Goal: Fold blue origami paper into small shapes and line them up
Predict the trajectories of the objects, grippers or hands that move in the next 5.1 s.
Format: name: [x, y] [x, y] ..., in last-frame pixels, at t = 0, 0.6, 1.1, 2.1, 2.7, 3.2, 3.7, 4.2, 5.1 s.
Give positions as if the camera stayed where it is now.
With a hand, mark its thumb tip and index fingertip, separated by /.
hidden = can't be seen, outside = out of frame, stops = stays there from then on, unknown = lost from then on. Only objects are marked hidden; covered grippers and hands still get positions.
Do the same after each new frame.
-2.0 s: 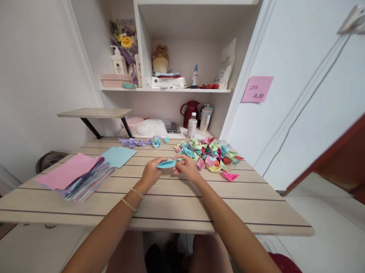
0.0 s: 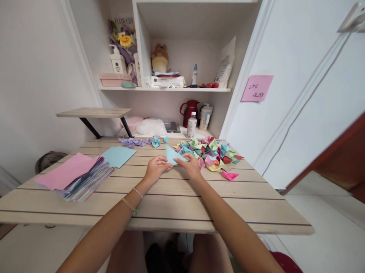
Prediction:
light blue origami paper: [172, 155] [170, 158] [169, 157] [162, 153] [170, 160] [171, 160] [171, 161] [173, 166] [174, 176]
left hand: [172, 165]/[167, 160] [173, 168]/[172, 165] [173, 167]/[171, 164] [165, 161]/[164, 160] [165, 163]/[166, 163] [166, 163]/[167, 163] [165, 163]/[165, 163] [166, 162]/[169, 167] [171, 168]/[173, 172]
right hand: [177, 160]/[182, 158] [175, 163]/[181, 155] [174, 163]/[180, 155] [196, 150]/[199, 147] [177, 161]/[173, 161] [177, 162]/[175, 163] [176, 162]/[174, 163] [176, 165]/[171, 164] [175, 170]/[172, 168]

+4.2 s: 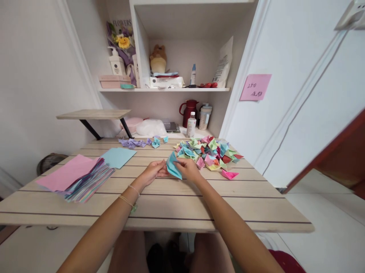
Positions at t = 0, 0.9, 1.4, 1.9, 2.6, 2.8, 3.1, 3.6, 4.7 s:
light blue origami paper: [173, 166] [174, 176] [172, 173] [174, 173] [172, 173] [172, 170] [171, 169] [174, 163] [172, 164]
left hand: [166, 162]/[169, 167] [170, 168]/[173, 172] [167, 168]/[168, 168] [167, 165]/[168, 166] [169, 164]/[168, 165] [169, 165]/[169, 166] [169, 167]/[167, 168] [164, 160]/[164, 158] [168, 168]/[171, 160]
right hand: [176, 165]/[170, 164] [175, 170]/[171, 168] [178, 166]/[170, 161] [173, 168]/[173, 165] [174, 164]/[173, 165] [175, 163]/[175, 165] [176, 163]/[177, 167] [179, 158]/[180, 160] [175, 166]/[172, 160]

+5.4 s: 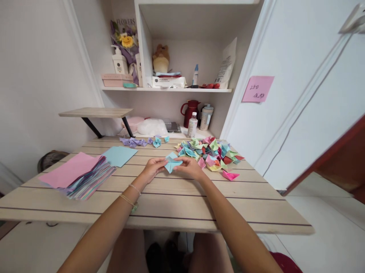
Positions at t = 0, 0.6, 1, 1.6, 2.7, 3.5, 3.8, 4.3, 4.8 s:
left hand: [167, 163]/[169, 161] [172, 169]/[169, 164] [171, 168]/[169, 164] [170, 163]/[169, 157] [171, 165]/[171, 158] stops
right hand: [175, 170]/[173, 162] [177, 160]/[175, 166] [177, 161]/[176, 163] [179, 158]/[178, 159] [178, 160]/[176, 156] [178, 159]/[177, 160] [176, 161]/[176, 159] stops

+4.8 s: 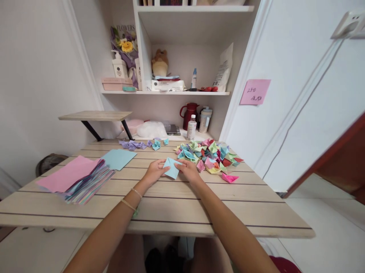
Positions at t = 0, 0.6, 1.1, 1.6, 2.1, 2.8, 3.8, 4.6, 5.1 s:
light blue origami paper: [172, 168] [166, 158] [175, 158] [171, 162] [173, 161] [172, 164] [170, 166] [170, 174] [170, 166]
left hand: [171, 168]/[170, 162] [163, 162]/[164, 159] [169, 166]/[170, 164] [168, 164]/[167, 162] [166, 162]/[166, 161] [170, 167]/[168, 164] [171, 172]/[169, 163] [169, 170]/[169, 168] [166, 167]/[166, 165]

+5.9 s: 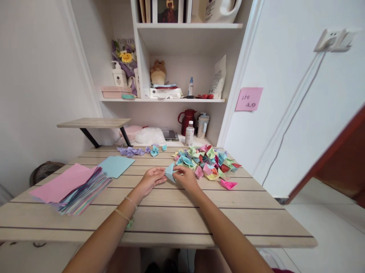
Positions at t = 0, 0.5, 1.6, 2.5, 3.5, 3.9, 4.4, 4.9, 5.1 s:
right hand: [174, 174]/[172, 172] [174, 171]/[173, 170] [167, 184]/[169, 174] [175, 173]/[173, 168] [174, 171]/[174, 171] [172, 176]/[170, 168] [175, 174]/[175, 169] stops

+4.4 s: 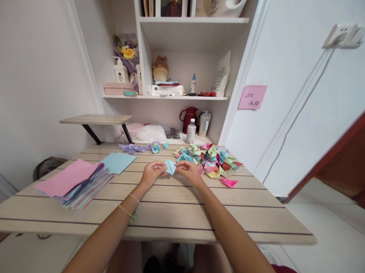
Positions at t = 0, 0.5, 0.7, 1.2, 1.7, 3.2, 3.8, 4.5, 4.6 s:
light blue origami paper: [170, 167] [171, 168] [172, 169] [172, 170] stops
left hand: [167, 169]/[165, 166] [167, 170]/[167, 166] [167, 169]/[167, 169] [168, 170]/[168, 165] [169, 172]/[167, 169] [170, 172]/[168, 173] [170, 173]/[168, 172] [172, 175]/[171, 173] [171, 174]/[170, 174]

